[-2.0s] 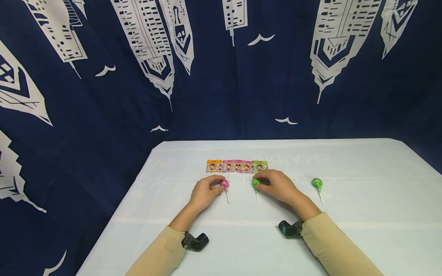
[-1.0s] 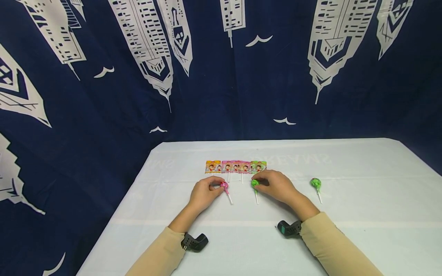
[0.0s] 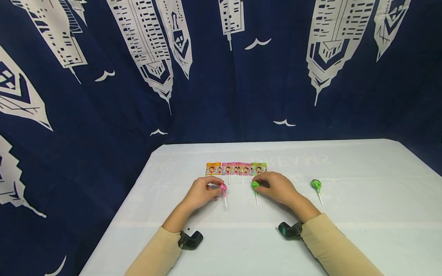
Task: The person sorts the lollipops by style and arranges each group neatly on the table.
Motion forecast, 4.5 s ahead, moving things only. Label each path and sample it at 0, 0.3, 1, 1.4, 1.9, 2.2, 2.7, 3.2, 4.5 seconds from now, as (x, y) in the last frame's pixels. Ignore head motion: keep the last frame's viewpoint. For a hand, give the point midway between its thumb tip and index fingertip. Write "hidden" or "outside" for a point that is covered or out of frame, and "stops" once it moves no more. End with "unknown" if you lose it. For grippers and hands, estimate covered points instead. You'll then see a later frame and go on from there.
pink round lollipop: (223, 189) (217, 185) (206, 187) stops
green round lollipop: (255, 187) (255, 187) (255, 186) (255, 186) (255, 186) (255, 186) (255, 186) (255, 185) (229, 182)
left hand: (228, 187) (221, 185) (211, 185) stops
right hand: (258, 185) (259, 185) (259, 185) (258, 185) (259, 185) (259, 185) (259, 185) (259, 184) (232, 181)

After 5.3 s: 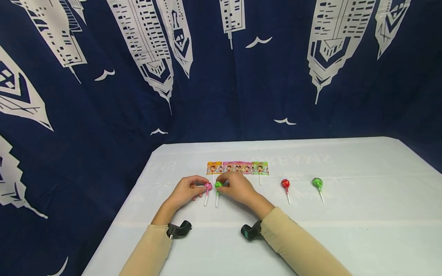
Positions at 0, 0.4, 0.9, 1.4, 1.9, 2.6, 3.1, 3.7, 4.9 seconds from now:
right hand: (221, 186) (219, 186) (218, 187) (218, 187) (219, 185) (230, 181) (254, 175) (284, 173) (289, 182)

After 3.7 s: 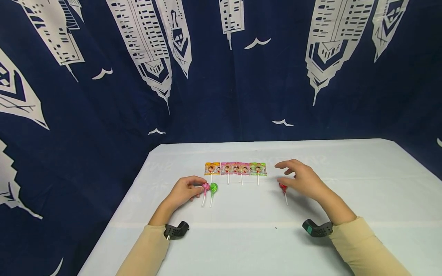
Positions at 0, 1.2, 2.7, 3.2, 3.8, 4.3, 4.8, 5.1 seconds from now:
red round lollipop: (283, 188) (283, 186) (283, 185) (280, 183) (272, 182) (255, 183) (236, 185) (228, 187)
right hand: (282, 174) (287, 182) (286, 183) (283, 182) (275, 181) (258, 182) (241, 183) (231, 186)

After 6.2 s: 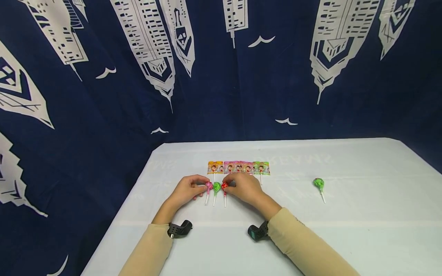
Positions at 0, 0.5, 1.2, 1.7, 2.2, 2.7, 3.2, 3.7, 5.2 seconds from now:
right hand: (228, 186) (228, 187) (227, 186) (229, 183) (246, 174) (276, 170) (302, 170) (315, 171) (320, 179)

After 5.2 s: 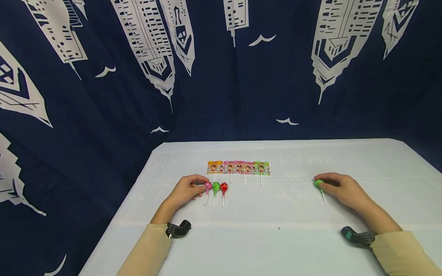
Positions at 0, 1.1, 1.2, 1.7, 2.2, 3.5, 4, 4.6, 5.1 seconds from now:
green round lollipop: (319, 185) (318, 183) (317, 182) (307, 178) (293, 175) (249, 180) (237, 184) (232, 188) (232, 188)
right hand: (320, 180) (320, 178) (320, 178) (310, 174) (295, 171) (252, 177) (241, 182) (236, 185) (235, 185)

